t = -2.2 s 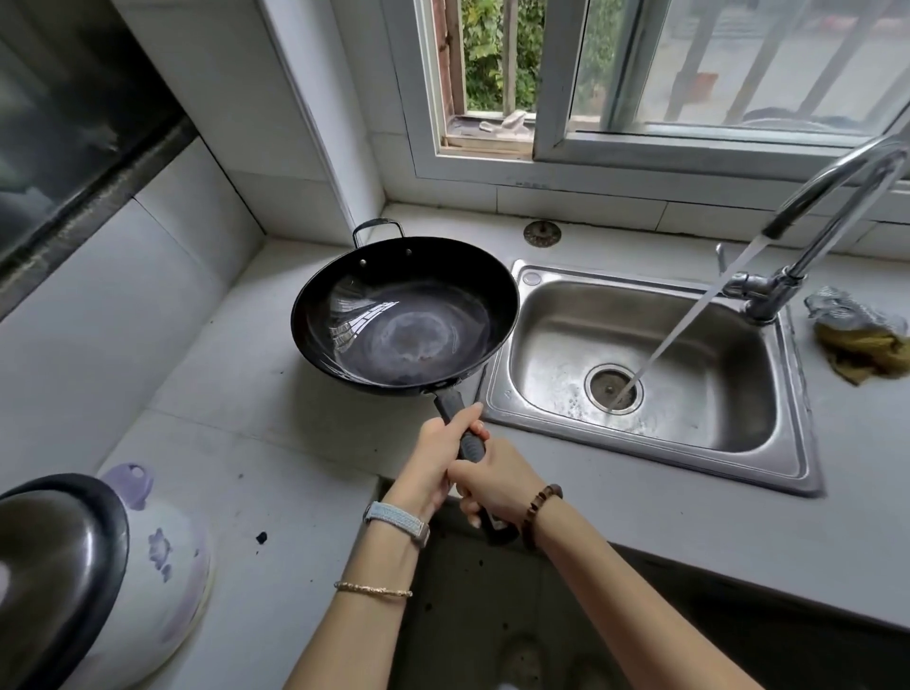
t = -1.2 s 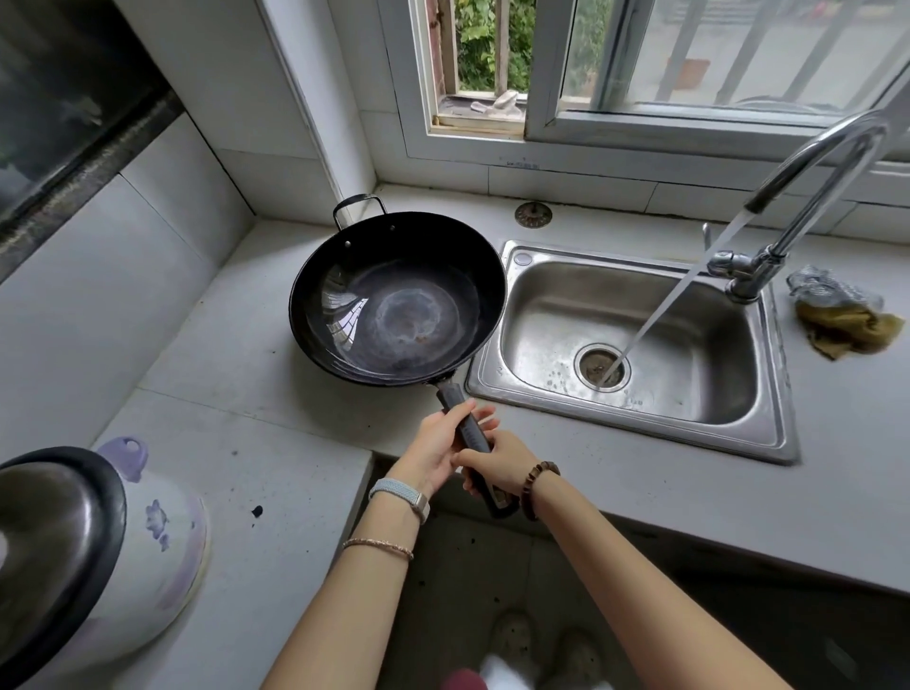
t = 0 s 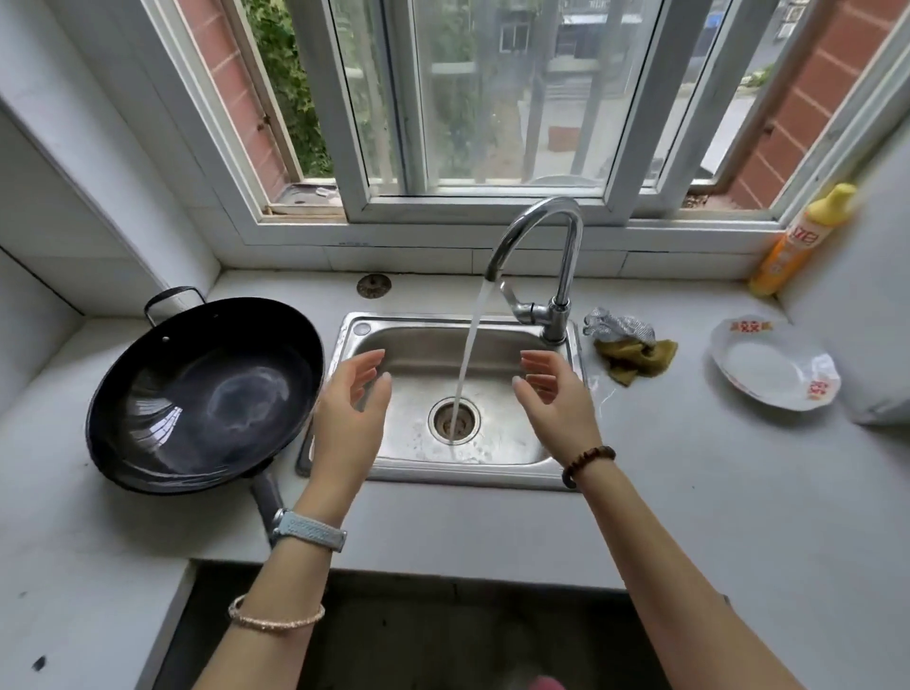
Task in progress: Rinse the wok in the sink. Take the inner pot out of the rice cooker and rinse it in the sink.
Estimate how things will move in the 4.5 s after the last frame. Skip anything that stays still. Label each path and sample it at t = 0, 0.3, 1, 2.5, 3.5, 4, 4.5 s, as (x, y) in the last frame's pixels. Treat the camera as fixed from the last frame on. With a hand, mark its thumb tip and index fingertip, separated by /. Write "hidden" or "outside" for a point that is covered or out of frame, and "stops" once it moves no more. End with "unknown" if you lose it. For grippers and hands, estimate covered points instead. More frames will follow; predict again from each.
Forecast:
chrome faucet lever: (508, 294) (508, 294) (505, 284) (484, 356) hidden hidden hidden
left hand: (385, 376)/(385, 355) (422, 351)/(424, 330) (423, 339)/(425, 318) outside/(28, 651) outside outside outside
right hand: (516, 378)/(521, 355) (530, 335)/(527, 313) (513, 303)/(494, 282) (326, 448)/(322, 405) outside outside outside

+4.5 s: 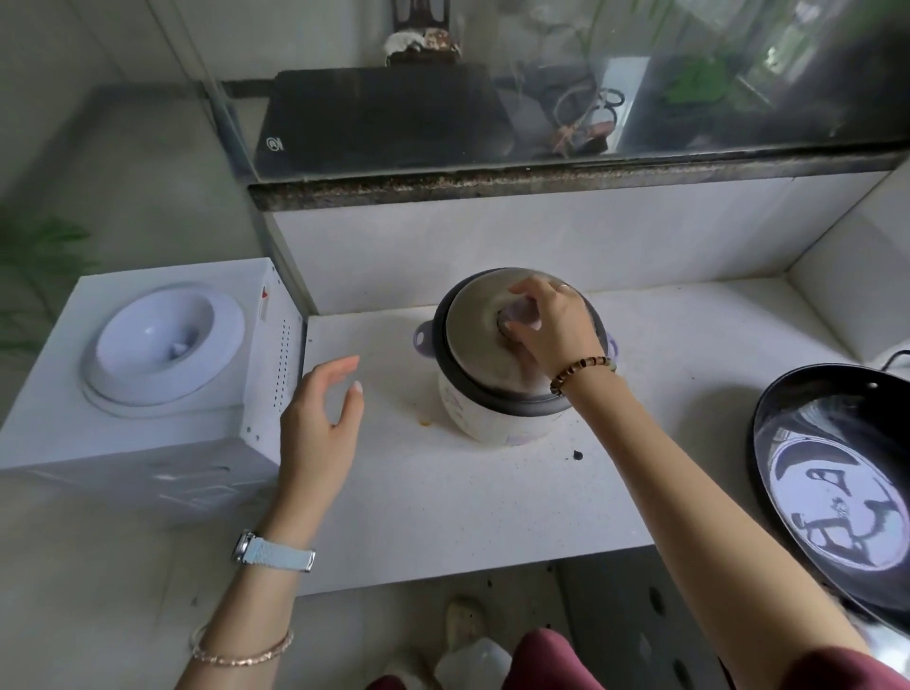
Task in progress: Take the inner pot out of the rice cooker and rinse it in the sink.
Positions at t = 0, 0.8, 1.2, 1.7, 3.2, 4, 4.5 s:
steel rice cooker lid with purple knob: (509, 327) (356, 499) (383, 503) (394, 498) stops
rice cooker inner pot: (505, 401) (505, 401) (505, 401) (505, 401) (518, 343) (624, 354) outside
left hand: (352, 386)/(357, 360) (206, 514)/(217, 485) (226, 531)/(236, 502) (255, 516)/(266, 485) (445, 334)/(439, 337) (516, 313)/(504, 297) (857, 686)/(823, 628)
right hand: (509, 323)/(514, 294) (360, 495)/(363, 462) (379, 504)/(376, 473) (388, 502)/(381, 470) (598, 365)/(599, 373) (749, 417)/(752, 425) outside

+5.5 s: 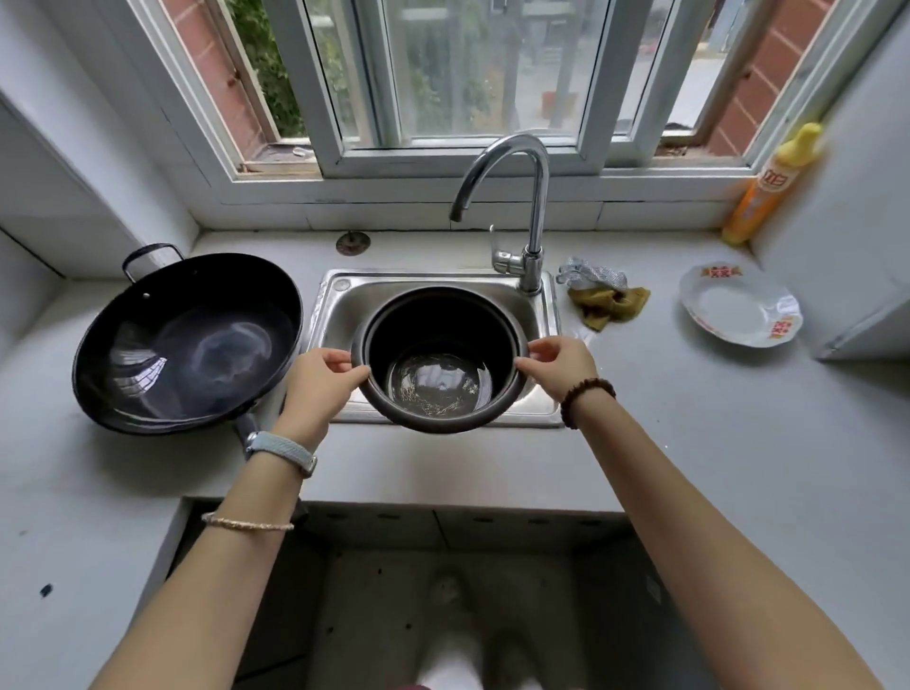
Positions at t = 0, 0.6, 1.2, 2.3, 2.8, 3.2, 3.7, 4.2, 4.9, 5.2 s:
rice cooker inner pot: (439, 359) (430, 336) (430, 344) (432, 326) (432, 326) (432, 326) (430, 339) (426, 327) (430, 313) (427, 312)
left hand: (369, 368)/(354, 358) (382, 357)/(382, 347) (382, 359)/(385, 350) (349, 311)/(346, 293) (350, 318)/(350, 303) (365, 344)/(365, 337) (386, 366)/(375, 365) (384, 342)/(371, 337) (377, 349)/(375, 343) (376, 328)/(367, 319)
right hand: (513, 361)/(525, 351) (491, 351)/(487, 341) (483, 353)/(482, 349) (488, 258)/(477, 234) (494, 266)/(493, 253) (492, 336)/(493, 336) (477, 357)/(487, 350) (481, 352)/(484, 349) (479, 317)/(491, 309) (484, 343)/(489, 339)

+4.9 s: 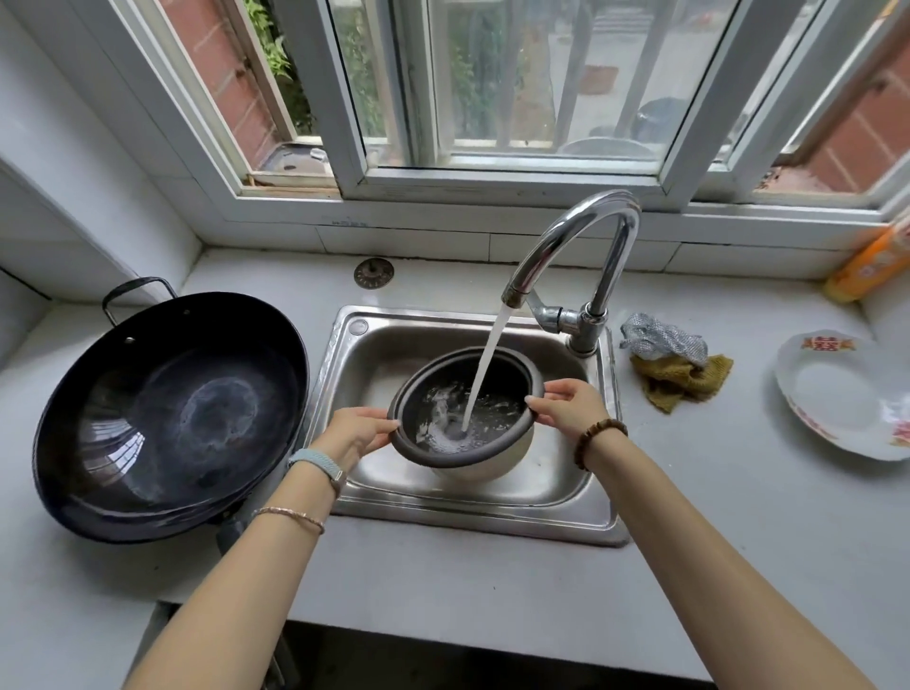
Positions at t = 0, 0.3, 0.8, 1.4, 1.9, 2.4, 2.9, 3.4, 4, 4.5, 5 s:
rice cooker inner pot: (466, 410) (464, 410) (468, 406) (460, 388) (482, 388) (506, 418) (469, 436) (440, 390) (456, 364) (485, 365) (502, 400)
left hand: (396, 432)/(395, 423) (397, 409)/(387, 396) (398, 435)/(395, 420) (388, 406)/(373, 383) (423, 432)/(411, 413) (440, 455)/(434, 446) (413, 410)/(399, 402) (398, 385)/(379, 359) (404, 394)/(379, 374) (432, 412)/(413, 398) (440, 436)/(433, 432)
right hand: (526, 402)/(540, 389) (530, 435)/(535, 426) (530, 410)/(546, 392) (524, 427)/(540, 407) (536, 389)/(551, 366) (560, 404)/(576, 390) (541, 458)/(544, 457) (507, 419)/(499, 425) (546, 374)/(525, 372) (565, 363)/(557, 349) (566, 376)/(573, 372)

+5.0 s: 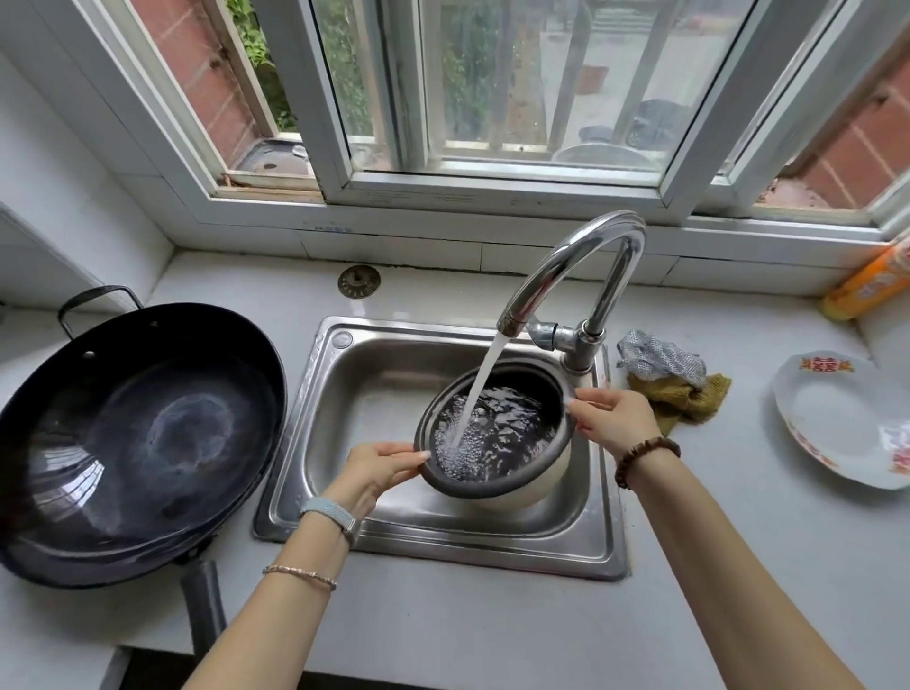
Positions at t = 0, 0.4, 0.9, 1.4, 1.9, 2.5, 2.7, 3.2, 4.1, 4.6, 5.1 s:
rice cooker inner pot: (495, 431) (461, 450) (405, 443) (369, 424) (335, 424) (355, 438) (367, 447) (394, 448) (500, 447) (504, 432) (438, 430)
left hand: (428, 463)/(421, 457) (404, 424)/(389, 412) (399, 380)/(382, 361) (402, 347)/(393, 323) (395, 330)/(383, 294) (286, 397)/(284, 366) (268, 462)/(248, 438) (306, 507)/(284, 502) (414, 454)/(402, 456) (418, 435)/(408, 434) (345, 458)/(340, 460)
right hand: (562, 401)/(569, 395) (539, 469)/(541, 468) (469, 511)/(481, 512) (406, 508)/(411, 511) (358, 509)/(361, 510) (417, 515)/(437, 502) (446, 495)/(466, 476) (483, 492)/(499, 482) (561, 503)/(581, 508) (563, 496)/(570, 496) (513, 460)/(510, 480)

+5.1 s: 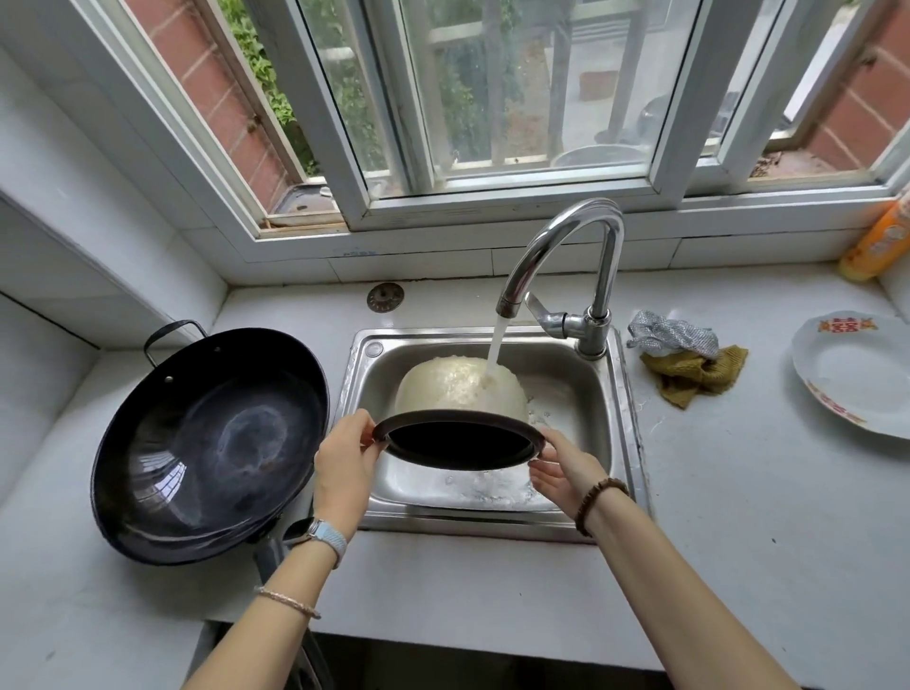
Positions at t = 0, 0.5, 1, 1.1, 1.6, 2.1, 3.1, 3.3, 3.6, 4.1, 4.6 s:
rice cooker inner pot: (459, 413) (438, 405) (499, 404) (513, 404) (545, 403) (543, 402) (450, 395) (460, 409) (485, 426) (525, 432) (527, 429)
left hand: (380, 443)/(376, 443) (356, 445)/(358, 440) (407, 406)/(420, 401) (430, 395)/(436, 395) (470, 386)/(460, 383) (467, 390)/(463, 385) (378, 425)/(388, 421) (384, 442)/(399, 431) (412, 447)/(412, 429) (453, 427)/(442, 401) (454, 419)/(440, 400)
right hand: (530, 435)/(530, 454) (513, 443)/(511, 447) (566, 456)/(562, 460) (575, 458)/(572, 463) (598, 464)/(595, 464) (594, 463)/(591, 460) (514, 424)/(506, 416) (526, 446)/(517, 435) (552, 478)/(551, 454) (574, 507)/(570, 482) (575, 503)/(577, 490)

